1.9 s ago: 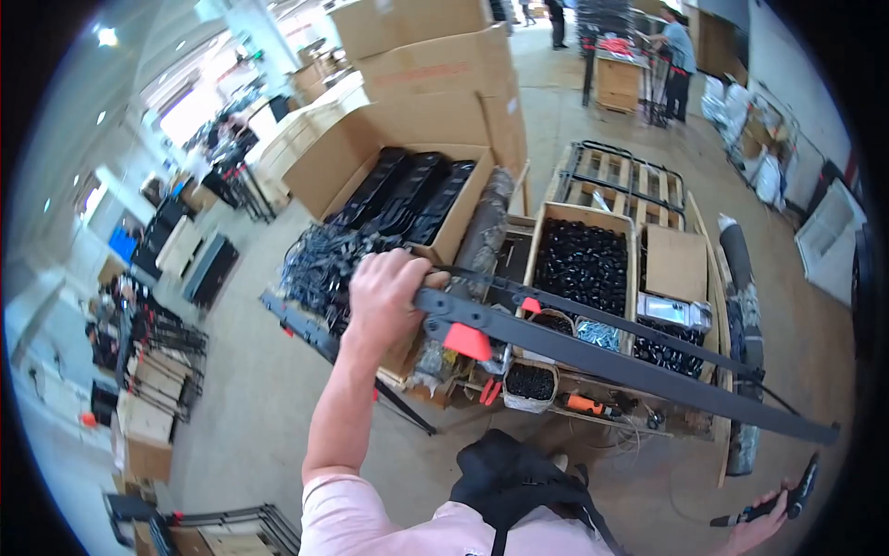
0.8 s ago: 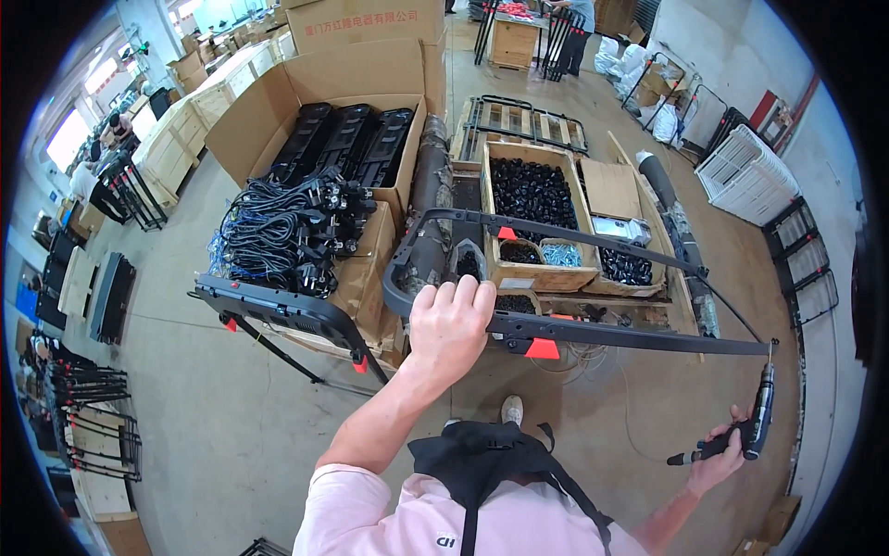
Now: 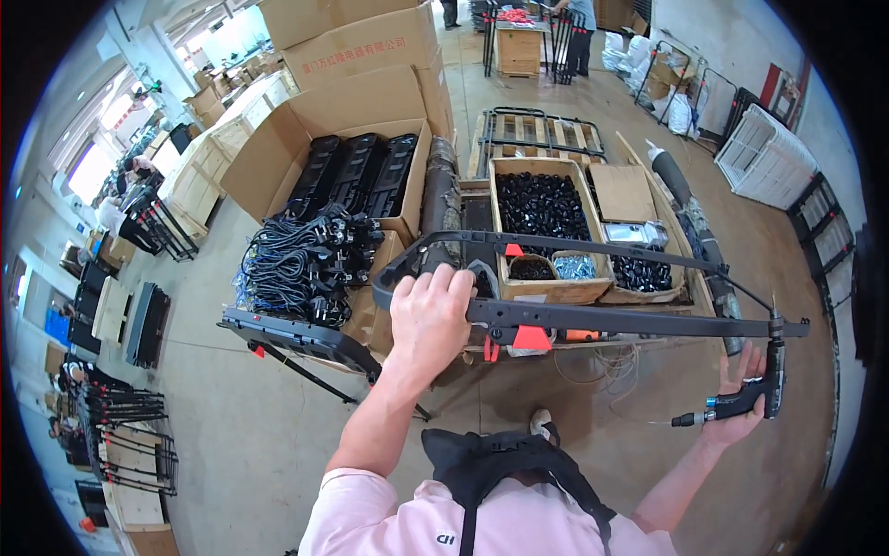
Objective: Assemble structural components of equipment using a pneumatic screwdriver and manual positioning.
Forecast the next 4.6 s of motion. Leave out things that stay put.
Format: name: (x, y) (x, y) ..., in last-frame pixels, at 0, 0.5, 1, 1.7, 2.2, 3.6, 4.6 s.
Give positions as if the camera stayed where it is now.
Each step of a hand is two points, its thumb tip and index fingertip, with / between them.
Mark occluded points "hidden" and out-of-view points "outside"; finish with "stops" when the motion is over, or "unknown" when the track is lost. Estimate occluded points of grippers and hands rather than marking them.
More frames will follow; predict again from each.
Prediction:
black U-shaped metal frame with red latches: (576, 318) (590, 260) (601, 263) (599, 310) (579, 322) (563, 329) (563, 329)
black pneumatic screwdriver: (765, 378) (786, 299) (787, 281) (759, 217) (713, 280) (505, 394) (504, 390)
left hand: (462, 295)/(463, 290) (455, 246)/(461, 231) (444, 244)/(456, 226) (517, 358)/(504, 335) (498, 341)/(481, 328) (507, 381)/(511, 395) (506, 377)/(508, 391)
right hand: (764, 396)/(763, 356) (784, 323)/(779, 282) (785, 305)/(775, 262) (764, 225)/(750, 202) (714, 287)/(705, 271) (526, 429)/(518, 390) (522, 426)/(518, 385)

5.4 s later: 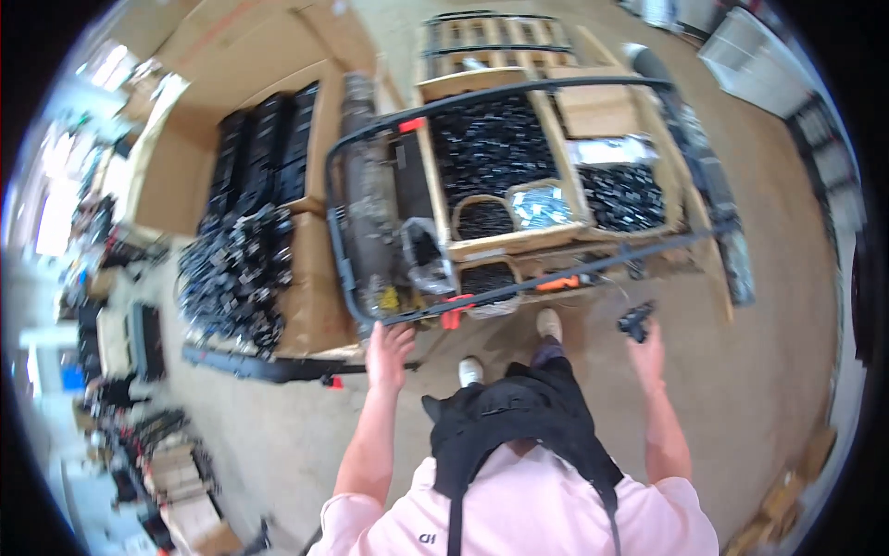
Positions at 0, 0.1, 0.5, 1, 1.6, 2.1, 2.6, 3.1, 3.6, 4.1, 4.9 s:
black U-shaped metal frame with red latches: (542, 279) (542, 279) (544, 284) (550, 296) (596, 259) (672, 295) (793, 330) (802, 302) (768, 232) (739, 126) (658, 19)
black pneumatic screwdriver: (636, 320) (651, 297) (646, 271) (656, 283) (656, 283) (656, 283) (656, 283) (656, 283) hidden hidden hidden
left hand: (375, 325)/(395, 320) (376, 319)/(399, 312) (347, 324)/(365, 318) (374, 387)/(392, 368) (419, 376)/(354, 374) (468, 354)/(470, 349) (839, 338)/(845, 321) (848, 290)/(852, 282) (806, 167)/(805, 160) (705, 61)/(706, 63) outside
right hand: (631, 340)/(650, 319) (649, 317)/(665, 297) (651, 272)/(659, 258) (702, 216)/(678, 205) (738, 195)/(736, 220) (839, 288)/(828, 309) (831, 422)/(828, 424) (801, 416)/(801, 412) (808, 283)/(808, 286) (787, 120)/(787, 120) outside

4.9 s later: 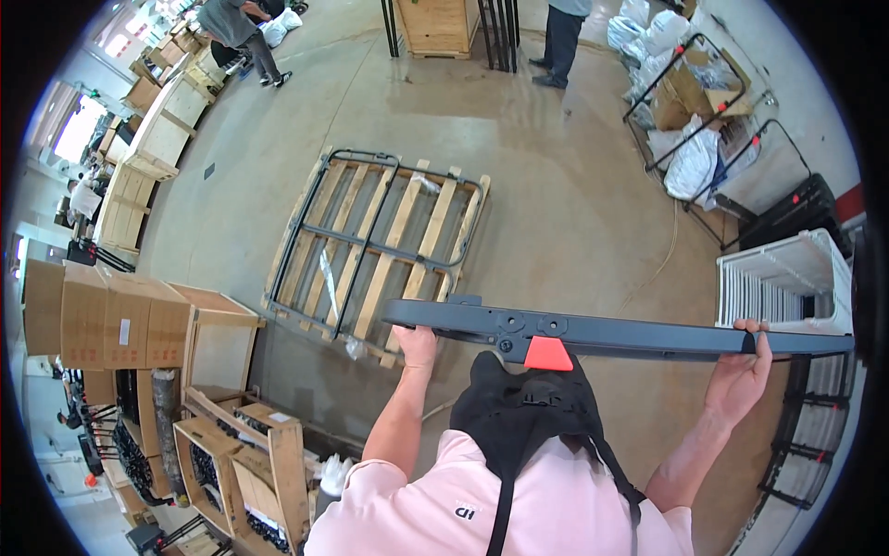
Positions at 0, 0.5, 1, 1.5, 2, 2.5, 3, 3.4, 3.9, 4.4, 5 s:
black U-shaped metal frame with red latches: (569, 331) (565, 136) (495, 44) (443, 15) (428, 17) outside outside outside outside outside outside
left hand: (423, 303)/(423, 308) (424, 158)/(420, 169) (399, 24)/(396, 17) outside outside outside outside outside outside outside outside
right hand: (762, 340)/(761, 325) (672, 136)/(666, 135) (550, 62)/(544, 62) (485, 32)/(482, 33) (456, 36)/(454, 37) (453, 6)/(453, 9) outside outside outside outside outside

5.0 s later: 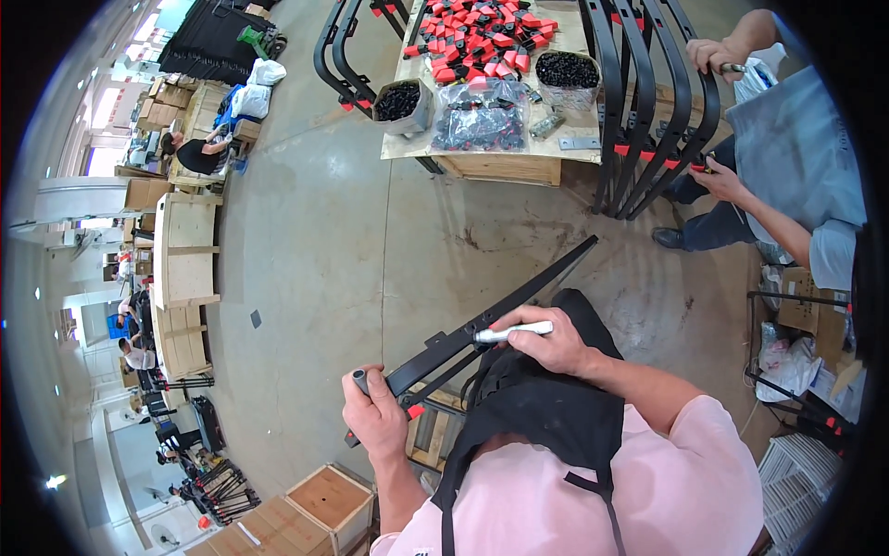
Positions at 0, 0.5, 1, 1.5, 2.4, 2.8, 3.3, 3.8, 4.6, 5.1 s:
black U-shaped metal frame with red latches: (465, 335) (459, 333) (455, 337) (455, 331) (460, 328) (459, 330) (458, 333) (453, 340) (443, 351) (428, 378)
white marker pen: (515, 331) (511, 320) (496, 316) (497, 313) (503, 309) (507, 306) (501, 327) (491, 328) (437, 339) (377, 386)
right hand: (513, 336)/(500, 326) (511, 324)/(500, 316) (499, 321)/(487, 317) (500, 322)/(488, 315) (505, 316)/(496, 310) (503, 314)/(495, 308) (498, 329)/(487, 325) (492, 334)/(481, 327) (475, 317)/(466, 308) (411, 361)/(405, 358)

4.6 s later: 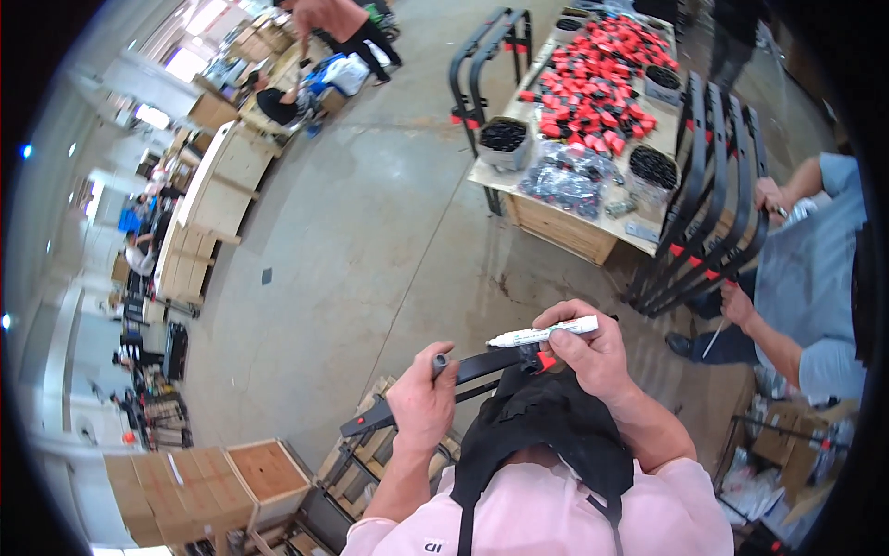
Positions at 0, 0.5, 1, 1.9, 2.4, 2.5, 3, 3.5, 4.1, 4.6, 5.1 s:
black U-shaped metal frame with red latches: (493, 361) (476, 379) (518, 368) (571, 361) (589, 424) (579, 428) (603, 453) (695, 532) (778, 538) hidden hidden
white marker pen: (545, 332) (473, 357) (608, 263) (637, 188) hidden hidden hidden hidden hidden hidden hidden
left hand: (451, 359)/(442, 350) (468, 374)/(463, 360) (486, 370)/(474, 349) (474, 371)/(477, 361) (473, 435)/(467, 413) (412, 438)/(417, 434) (467, 438)/(511, 442) (727, 534)/(736, 527) unknown
right hand: (550, 335)/(539, 327) (481, 354)/(472, 351) (609, 271)/(608, 261) (609, 336)/(602, 328) (548, 436)/(550, 419) (550, 443)/(556, 435) (615, 496)/(624, 490) outside unknown

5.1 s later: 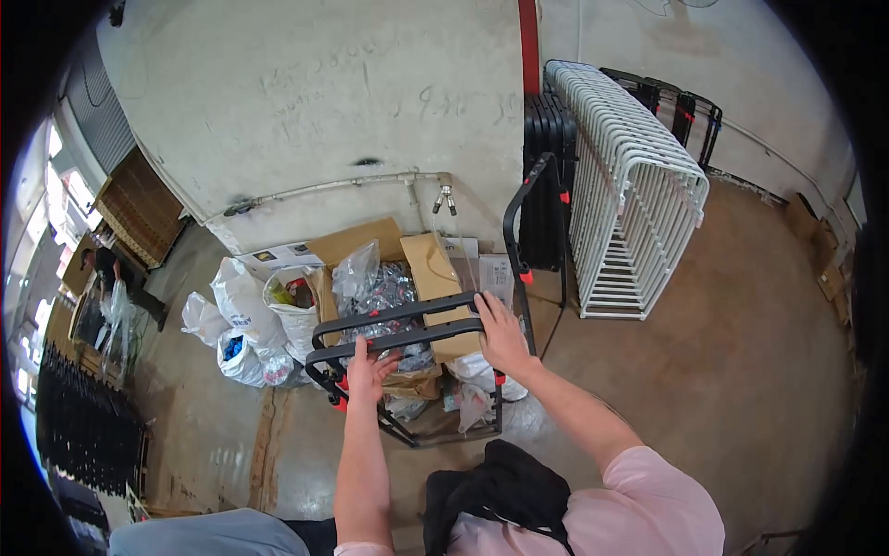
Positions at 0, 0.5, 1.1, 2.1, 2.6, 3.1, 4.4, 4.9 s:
black U-shaped metal frame with red latches: (406, 341) (348, 413) stops
left hand: (359, 340)/(378, 341) outside outside outside outside outside outside outside
right hand: (486, 333)/(481, 297) (527, 443)/(525, 440) (435, 481)/(435, 478) outside outside outside unknown

